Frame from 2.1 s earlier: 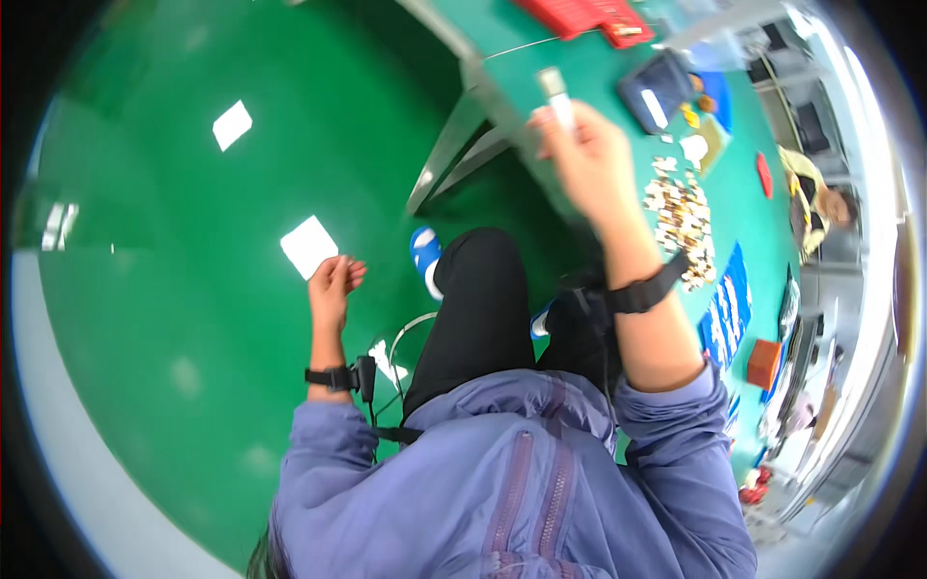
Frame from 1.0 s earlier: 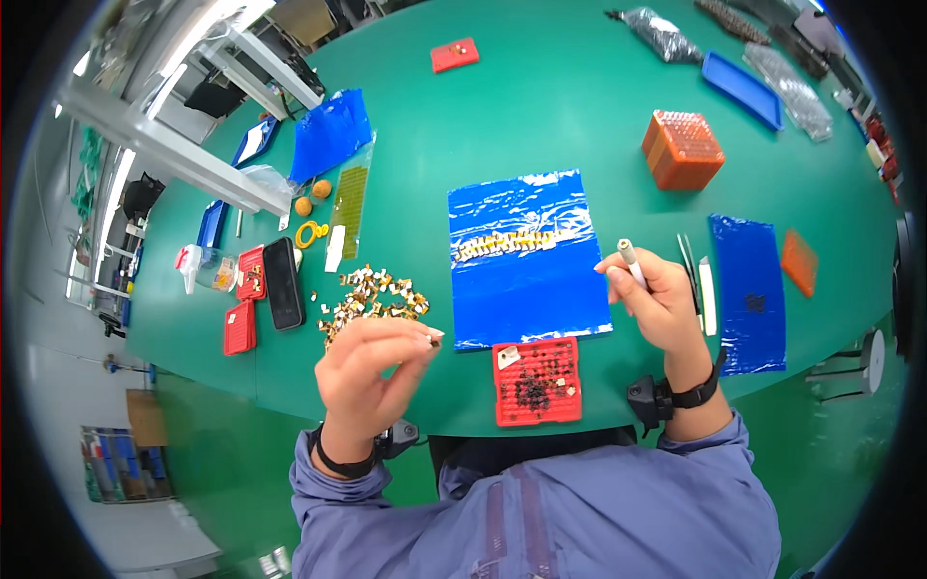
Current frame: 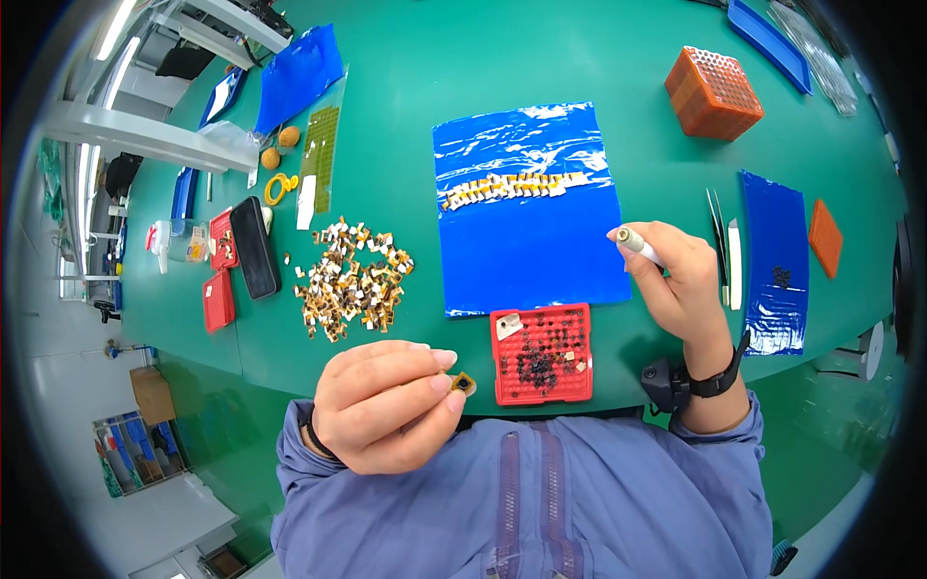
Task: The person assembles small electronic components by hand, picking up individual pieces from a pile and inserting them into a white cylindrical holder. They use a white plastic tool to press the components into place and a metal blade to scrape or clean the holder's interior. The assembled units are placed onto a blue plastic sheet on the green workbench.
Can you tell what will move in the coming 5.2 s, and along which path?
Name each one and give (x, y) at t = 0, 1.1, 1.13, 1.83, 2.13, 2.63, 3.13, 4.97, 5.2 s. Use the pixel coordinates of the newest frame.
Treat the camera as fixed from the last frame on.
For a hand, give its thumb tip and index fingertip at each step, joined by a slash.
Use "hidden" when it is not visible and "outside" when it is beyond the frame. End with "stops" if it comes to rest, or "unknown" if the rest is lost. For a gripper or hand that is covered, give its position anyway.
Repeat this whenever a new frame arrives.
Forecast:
white cylindrical pen-like tool: (642, 248) (655, 180) (656, 176) (638, 162) (639, 160) (647, 164) (635, 184) (614, 260) (581, 297)
small camera module with gold flex cable: (462, 384) hidden hidden (561, 175) (559, 176) (565, 181) (565, 181) hidden hidden
small camera module with gold flex cable: hidden hidden hidden hidden hidden hidden hidden (468, 335) (516, 331)
left hand: (453, 387)/(458, 400) (442, 289)/(440, 277) (460, 272)/(456, 261) (554, 179)/(543, 170) (555, 179)/(545, 168) (501, 162)/(485, 151) (391, 275)/(385, 259) (454, 340)/(455, 330) (506, 333)/(510, 324)
right hand: (627, 247)/(617, 231) (640, 184)/(632, 191) (641, 182)/(634, 189) (626, 168)/(619, 172) (626, 167)/(620, 172) (632, 172)/(627, 178) (615, 192)/(608, 184) (622, 251)/(608, 233) (603, 300)/(604, 297)

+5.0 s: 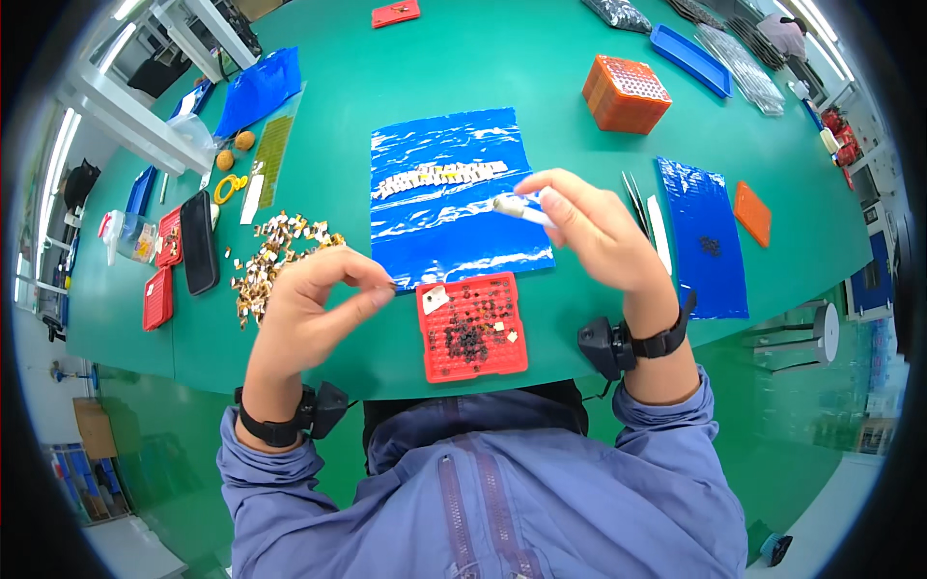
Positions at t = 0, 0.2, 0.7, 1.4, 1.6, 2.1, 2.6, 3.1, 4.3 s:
white cylindrical pen-like tool: (532, 214) (502, 249) (486, 270) (489, 276) (497, 277) (500, 281) (501, 287) (502, 296) (510, 256)
small camera module with gold flex cable: (392, 288) (439, 279) (444, 275) (443, 283) (445, 286) (448, 291) (451, 299) (455, 306) (451, 318)
left hand: (379, 294)/(380, 283) (429, 282)/(433, 274) (431, 275)/(440, 268) (434, 279)/(431, 274) (436, 279)/(432, 277) (442, 292)/(436, 285) (445, 304)/(439, 293) (448, 311)/(444, 300) (435, 338)/(439, 330)
right hand: (536, 200)/(524, 194) (523, 248)/(525, 249) (505, 263)/(496, 273) (499, 280)/(491, 274) (504, 279)/(500, 276) (507, 281)/(503, 278) (506, 290)/(503, 284) (510, 306)/(507, 296) (512, 266)/(518, 257)

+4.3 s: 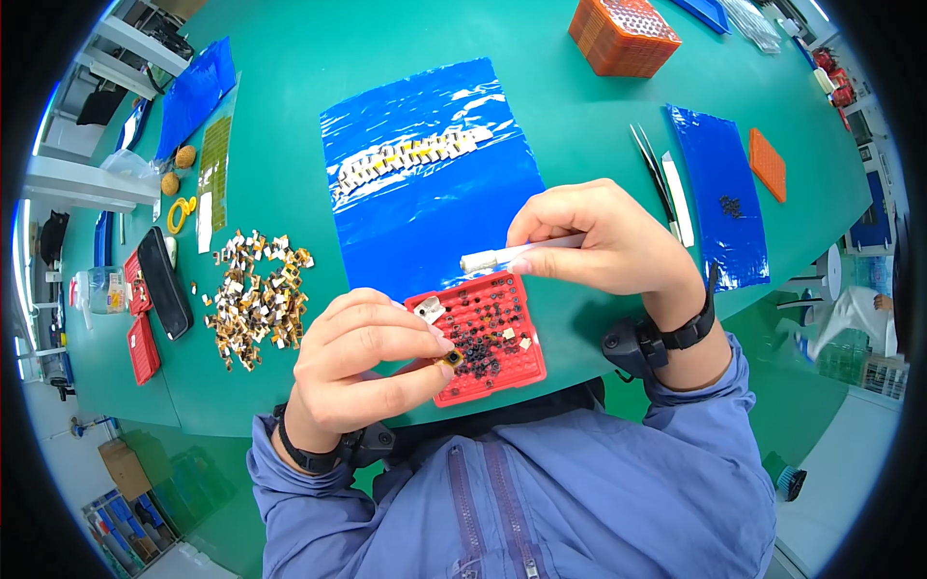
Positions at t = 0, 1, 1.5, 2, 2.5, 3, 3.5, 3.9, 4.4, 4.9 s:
white cylindrical pen-like tool: (513, 255) (489, 281) (490, 281) (486, 281) (488, 280) (496, 265) stops
small camera module with gold flex cable: (453, 358) (352, 298) (467, 143) (464, 144) (333, 188) (345, 192) (350, 192) (341, 193) stops
left hand: (439, 378)/(442, 373) (343, 290)/(337, 283) (471, 141)/(458, 135) (469, 142)/(455, 134) (329, 180)/(321, 186) (341, 195)/(332, 193) (347, 195)/(338, 186) (348, 257)/(361, 219) (352, 265)/(360, 226) (362, 292)/(357, 278)
right hand: (518, 268)/(523, 253) (500, 292)/(502, 274) (498, 292)/(500, 277) (499, 291)/(501, 274) (497, 287)/(499, 270) (504, 273)/(505, 258) stops

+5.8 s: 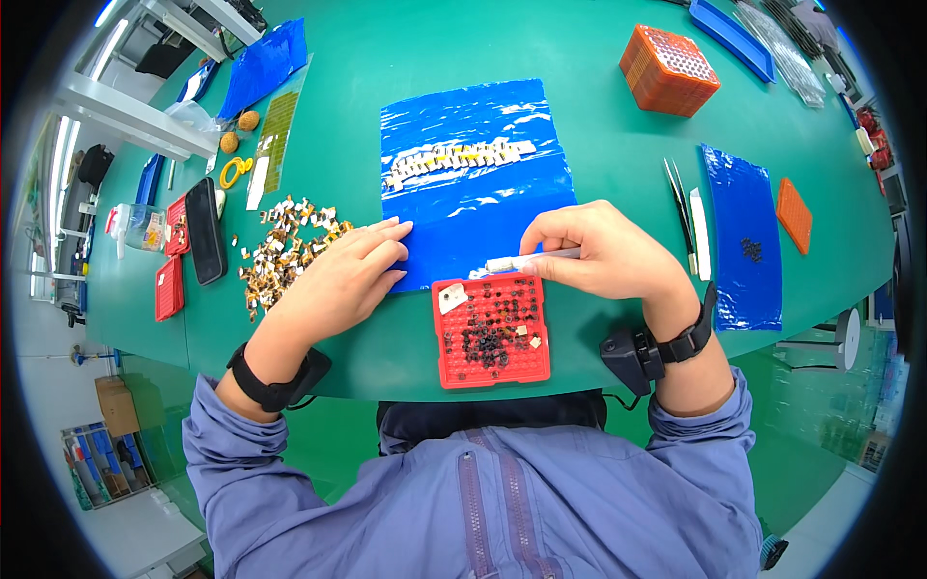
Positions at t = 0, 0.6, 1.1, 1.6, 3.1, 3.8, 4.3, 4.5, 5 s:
white cylindrical pen-like tool: (524, 261) (525, 260) (530, 253) (533, 250) (517, 281) (511, 297) (512, 301) (514, 309) (529, 270)
small camera module with gold flex cable: hidden hidden hidden hidden (457, 289) (462, 302) (464, 313) (464, 319) (441, 288)
left hand: (395, 277)/(398, 262) (388, 275)/(394, 262) (428, 359)/(446, 348) (344, 233)/(338, 221) (444, 283)/(445, 278) (454, 299)/(452, 290) (457, 314)/(451, 304) (460, 321)/(453, 311) (429, 276)/(422, 270)
right hand: (526, 271)/(535, 259) (526, 271)/(535, 257) (531, 259)/(540, 252) (534, 255)/(543, 248) (518, 289)/(515, 281) (529, 296)/(526, 290) (525, 293)/(521, 290) (527, 312)/(526, 303) (536, 284)/(542, 270)

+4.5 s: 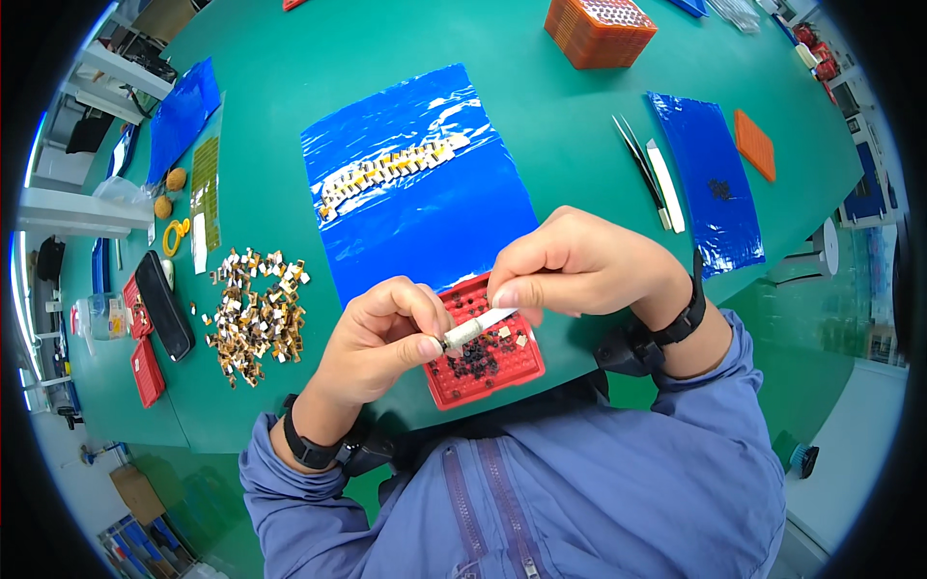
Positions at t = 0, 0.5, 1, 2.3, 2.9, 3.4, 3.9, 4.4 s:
white cylindrical pen-like tool: (491, 317) (497, 272) (482, 260) (484, 278) (479, 287) (495, 291) (498, 298) (495, 304)
small camera module with gold flex cable: (442, 345) (412, 324) (337, 202) (328, 211) stops
small camera module with gold flex cable: hidden hidden hidden (360, 291) (432, 309) (440, 320) (438, 322) (442, 329)
left hand: (438, 346)/(428, 336) (393, 307)/(384, 302) (335, 203)/(327, 206) (358, 298)/(346, 294) (420, 309)/(411, 300) (428, 321)/(422, 311) (429, 325)/(420, 316) (434, 331)/(424, 321)
right hand: (505, 318)/(502, 307) (507, 286)/(510, 267) (494, 269)/(498, 255) (490, 289)/(491, 279) (492, 284)/(487, 283) (499, 300)/(492, 290) (506, 308)/(494, 297) (507, 309)/(503, 303)

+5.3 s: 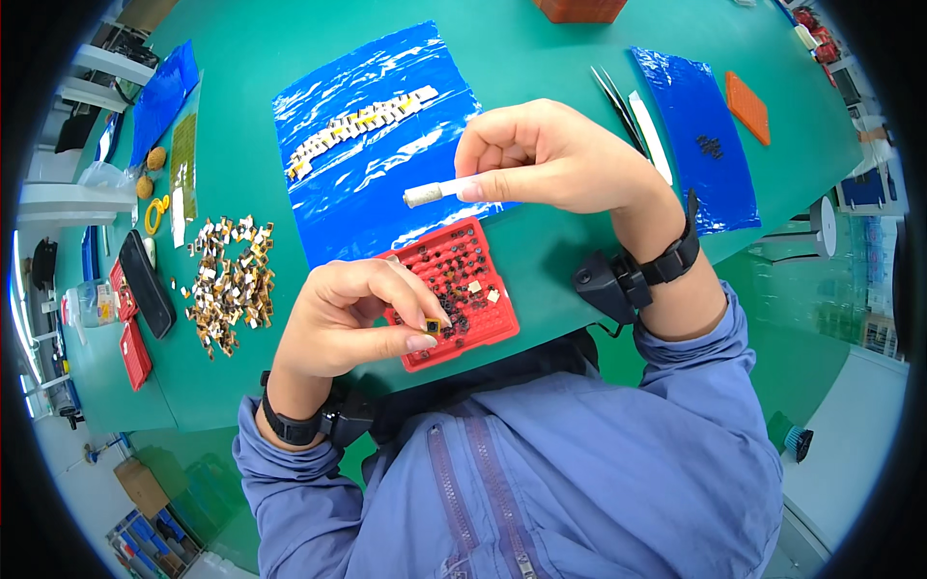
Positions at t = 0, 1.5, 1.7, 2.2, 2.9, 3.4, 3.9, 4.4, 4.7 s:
white cylindrical pen-like tool: (452, 187) (440, 168) (440, 167) (439, 167) (423, 165) (402, 244) (414, 244) (438, 253) (464, 253)
small camera module with gold flex cable: (432, 327) (317, 160) (315, 162) (300, 169) hidden hidden hidden hidden hidden
small camera module with gold flex cable: hidden hidden hidden hidden hidden (302, 293) (369, 259) (402, 271) (410, 278)
left hand: (427, 347)/(413, 329) (311, 164)/(304, 155) (308, 164)/(301, 155) (268, 234)/(257, 223) (242, 220)/(241, 209) (297, 280)/(292, 272) (354, 259)/(354, 246) (386, 267)/(382, 257) (395, 276)/(394, 268)
right hand: (466, 197)/(474, 191) (452, 175)/(465, 171) (453, 172)/(467, 169) (452, 173)/(465, 168) (440, 174)/(456, 164) (425, 256)/(426, 253) (439, 235)/(433, 240) (454, 242)/(451, 237) (465, 265)/(467, 254)

